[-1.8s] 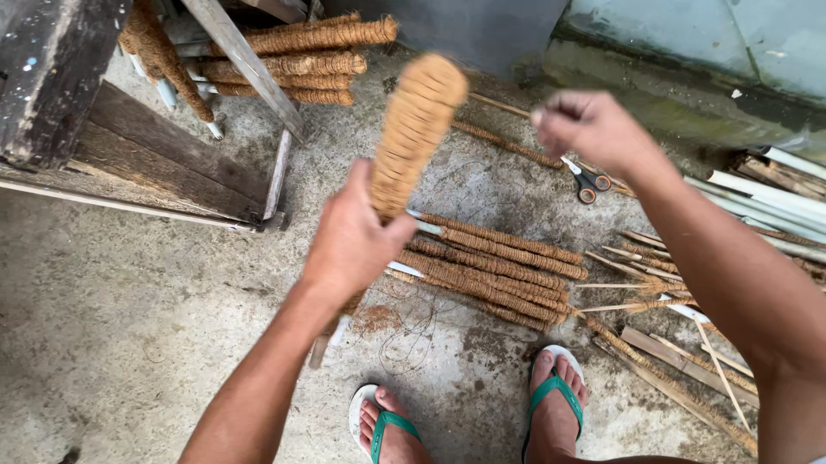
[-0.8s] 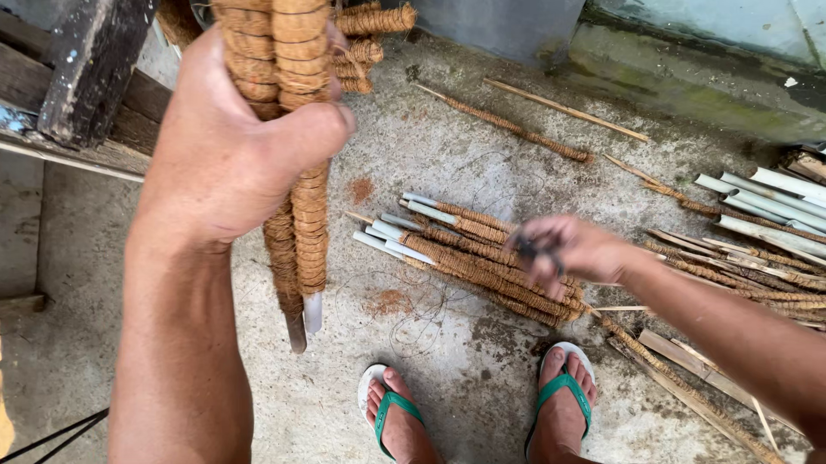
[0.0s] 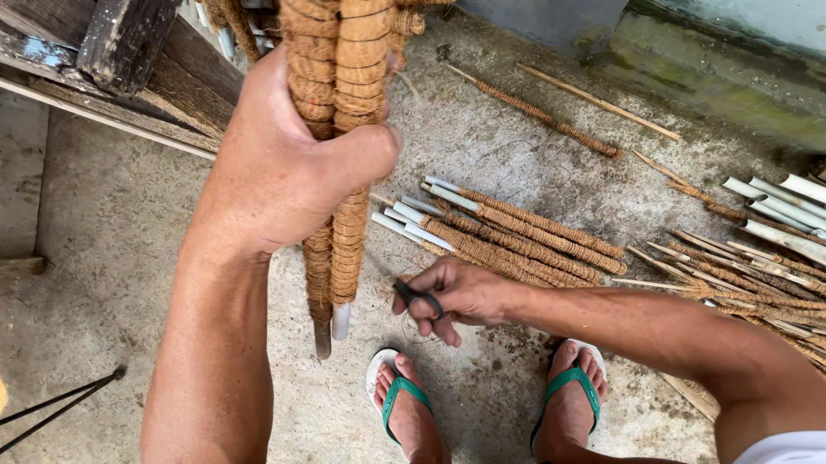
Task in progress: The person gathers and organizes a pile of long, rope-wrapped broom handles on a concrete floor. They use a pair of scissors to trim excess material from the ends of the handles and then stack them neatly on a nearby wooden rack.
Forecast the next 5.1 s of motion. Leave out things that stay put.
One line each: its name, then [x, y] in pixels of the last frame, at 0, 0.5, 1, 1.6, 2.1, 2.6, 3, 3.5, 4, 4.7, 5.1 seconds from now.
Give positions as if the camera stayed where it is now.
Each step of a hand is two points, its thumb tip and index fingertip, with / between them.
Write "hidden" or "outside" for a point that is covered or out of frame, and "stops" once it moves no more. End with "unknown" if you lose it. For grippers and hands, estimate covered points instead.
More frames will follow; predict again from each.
pair of rope-wrapped poles, white and brown tips: [336, 142] [368, 169] [469, 189] [519, 55] outside outside outside outside outside hidden hidden
scissors: [410, 294] [483, 340] [493, 339] stops
pair of rope-wrapped white pipes: [529, 227] [529, 227] [529, 227] [529, 227] [529, 227] [529, 227] [529, 227] [518, 222] [485, 122] outside outside
left hand: [388, 143]/[386, 78] [394, 152]/[383, 109] [485, 183]/[497, 173] [538, 33]/[579, 25] [416, 78]/[405, 21] [392, 126]/[385, 83] [428, 201]/[426, 169] [469, 264]/[476, 228] [487, 108]/[502, 117] [427, 39]/[451, 46] [417, 75]/[430, 83]
right hand: [416, 310]/[401, 314] [494, 349]/[492, 339] [588, 235]/[605, 194] [605, 131]/[608, 70] [426, 2]/outside outside [527, 197]/[527, 185] [559, 254]/[568, 244] [546, 201]/[542, 139] [467, 41]/outside [398, 8]/outside

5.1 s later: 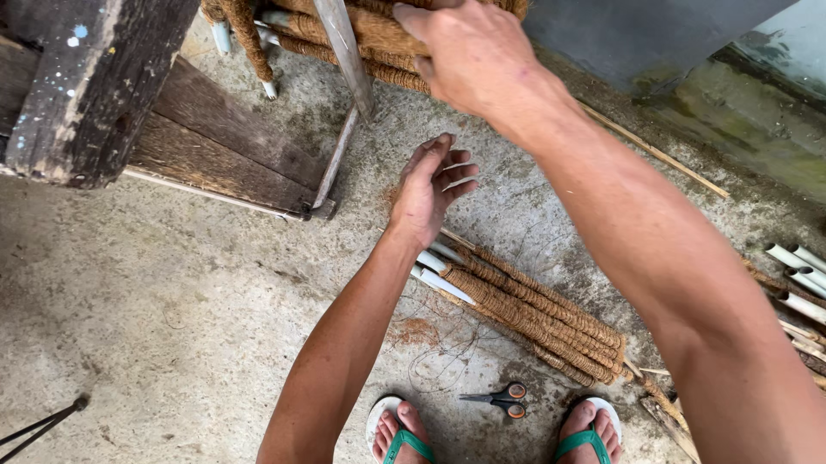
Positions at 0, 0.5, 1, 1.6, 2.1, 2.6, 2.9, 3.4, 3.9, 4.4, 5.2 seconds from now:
pair of rope-wrapped white pipes: [381, 28] [366, 47] [366, 47] [366, 47] hidden hidden hidden hidden hidden hidden hidden
thin rope-wrapped wooden stick: [595, 183] [595, 183] [561, 157] [554, 195] [577, 215] stops
rope-wrapped white pipe: hidden hidden hidden hidden [511, 324] [523, 262] [575, 150] [412, 22] hidden hidden hidden
long thin rope-wrapped stick: hidden hidden hidden hidden [491, 298] [491, 298] [491, 298] [491, 298] [491, 298] [491, 298] [525, 267]
left hand: [442, 140]/[453, 142] [445, 216]/[440, 204] [470, 255]/[466, 230] [457, 235]/[455, 219] [458, 316]/[469, 296] [471, 304]/[483, 285] [467, 308]/[477, 276] [449, 298]/[457, 266] [438, 299]/[442, 267] [455, 316]/[464, 290] [445, 300]/[468, 287]
right hand: [427, 64]/[405, 16] [504, 147]/[511, 141] [623, 202]/[622, 188] [625, 245]/[624, 233] [553, 379]/[552, 341] [616, 329]/[598, 301] [691, 259]/[677, 206] [478, 68]/[465, 27] unknown

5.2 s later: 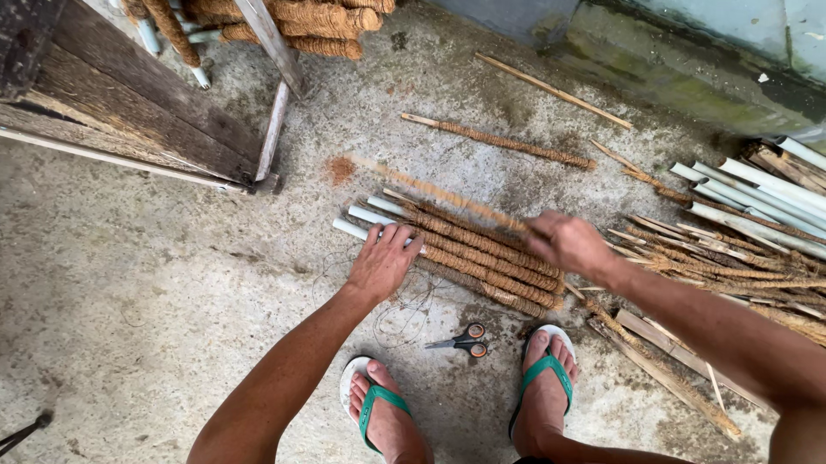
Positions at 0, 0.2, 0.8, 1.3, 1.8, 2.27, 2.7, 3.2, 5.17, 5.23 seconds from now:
long thin rope-wrapped stick: [458, 201] [486, 156] [496, 164] stops
pair of rope-wrapped white pipes: [452, 254] [452, 254] [452, 254] [455, 259] [477, 240] [502, 205] [566, 162] [426, 245] hidden hidden
white pipe wrapped in darker rope: [480, 287] [480, 287] [480, 287] [440, 277] stops
left hand: [396, 251]/[416, 236] [398, 252]/[414, 243] [405, 256]/[410, 247] [442, 274]/[424, 278] [441, 255]/[413, 217] [427, 231]/[437, 246] [319, 258]/[323, 277] [382, 226]/[396, 234] [241, 356]/[246, 372] [243, 355]/[247, 371]
right hand: [525, 237]/[523, 224] [532, 221]/[536, 196] [510, 292]/[502, 265] [499, 297]/[503, 274] [535, 283]/[515, 272] [558, 265]/[537, 247] [635, 240]/[594, 206] [518, 309]/[491, 284] unknown

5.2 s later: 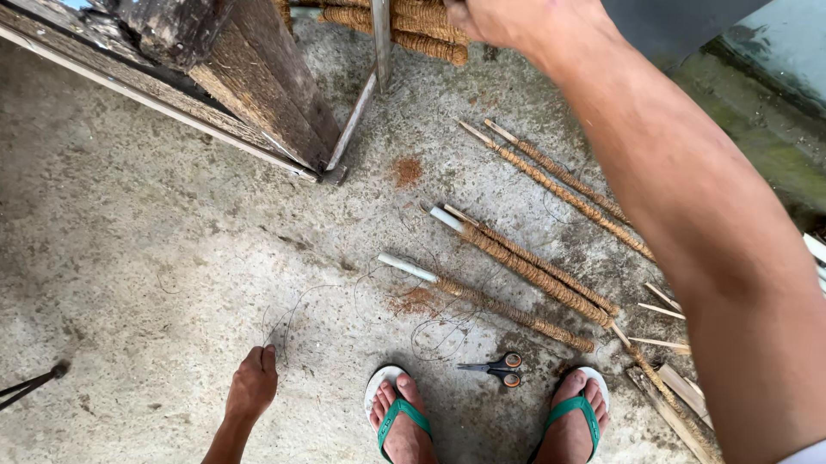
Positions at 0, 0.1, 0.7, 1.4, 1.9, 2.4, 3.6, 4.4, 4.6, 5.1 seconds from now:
rope-wrapped white pipe: [521, 267] [521, 267] [509, 260] [590, 143] outside hidden hidden hidden hidden hidden
white pipe wrapped in darker rope: [487, 303] [487, 303] [487, 303] [487, 303] [487, 303] [487, 303] [495, 222] outside outside hidden
left hand: [269, 347]/[270, 363] [271, 346]/[271, 362] [295, 328]/[290, 332] [429, 312]/[408, 267] [385, 319]/[361, 286] [369, 327]/[344, 299] [499, 316]/[487, 322] [422, 319]/[419, 320] [418, 322]/[413, 325] [415, 320]/[409, 324]

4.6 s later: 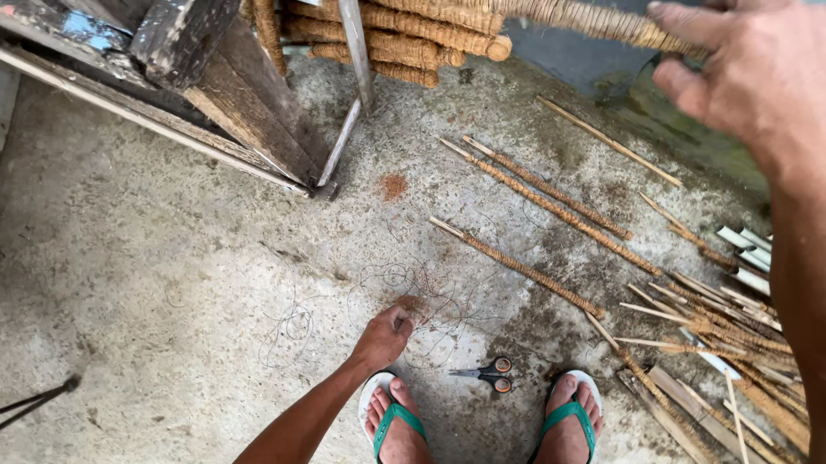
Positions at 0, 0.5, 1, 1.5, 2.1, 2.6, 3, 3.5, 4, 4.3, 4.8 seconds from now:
thin rope-wrapped wooden stick: [549, 188] [549, 188] [549, 188] [549, 188] [565, 195] [558, 196] [524, 215] [579, 188] [453, 241] [472, 271] [491, 185]
long thin rope-wrapped stick: [552, 208] [552, 208] [552, 208] [552, 208] [560, 206] [551, 214] [516, 241] [565, 203] [451, 256] [463, 270] [481, 188]
thin rope-wrapped flat-tipped stick: [518, 266] [518, 266] [518, 266] [541, 263] [562, 193] [593, 198] [579, 212] [614, 189] [477, 234] [471, 251] [496, 180]
left hand: [411, 320]/[407, 324] [408, 318]/[403, 323] [410, 315]/[406, 310] [497, 311]/[487, 271] [476, 303]/[475, 303] [419, 333]/[406, 307] [535, 272]/[533, 270] [433, 347]/[431, 337] [458, 325]/[436, 284] [484, 248]/[478, 255] [534, 215]/[531, 209]
right hand: [662, 78]/[670, 25] [498, 31]/[506, 30] [539, 168]/[538, 170] [586, 296]/[594, 282] [612, 249]/[626, 232] [635, 289]/[638, 284] [610, 329]/[614, 321] [628, 305]/[627, 291] [538, 330]/[536, 318] [498, 352]/[500, 309] [524, 308]/[525, 287]

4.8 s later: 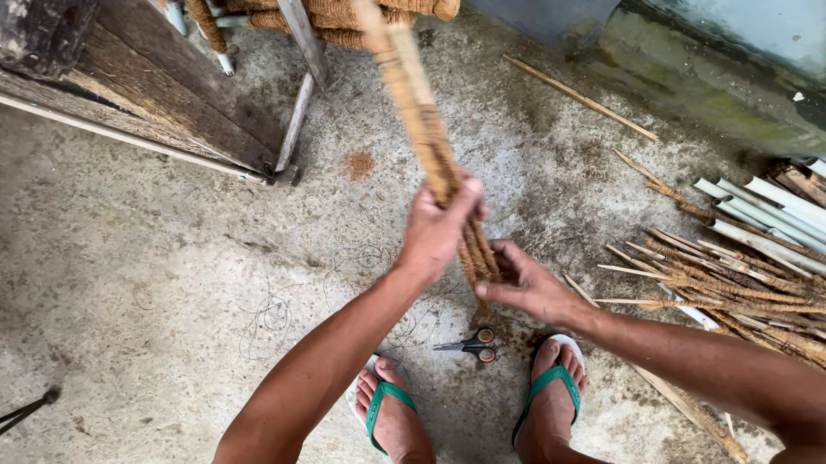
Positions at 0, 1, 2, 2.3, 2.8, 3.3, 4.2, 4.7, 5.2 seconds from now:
thin rope-wrapped wooden stick: [439, 161] [574, 86] [282, 95] [273, 102] stops
long thin rope-wrapped stick: [430, 165] [567, 86] [280, 101] [273, 109] stops
thin rope-wrapped flat-tipped stick: [445, 155] [579, 82] [284, 89] [275, 97] stops
bunch of thin rope-wrapped sticks: hidden hidden hidden hidden hidden [769, 306] [769, 306] [760, 317] [817, 205]
left hand: [477, 188]/[476, 182] [595, 132]/[587, 115] [308, 106]/[335, 103] [300, 152]/[324, 154] [341, 169]/[351, 174] [496, 236]/[493, 231] [583, 302]/[576, 295] [700, 389]/[688, 375] [823, 389]/[759, 321]
right hand: [486, 283]/[488, 261] [534, 186]/[535, 175] [358, 128]/[330, 87] [315, 125]/[286, 85] [357, 130]/[362, 81] [799, 312]/[813, 282] [790, 366]/outside [819, 377]/outside outside

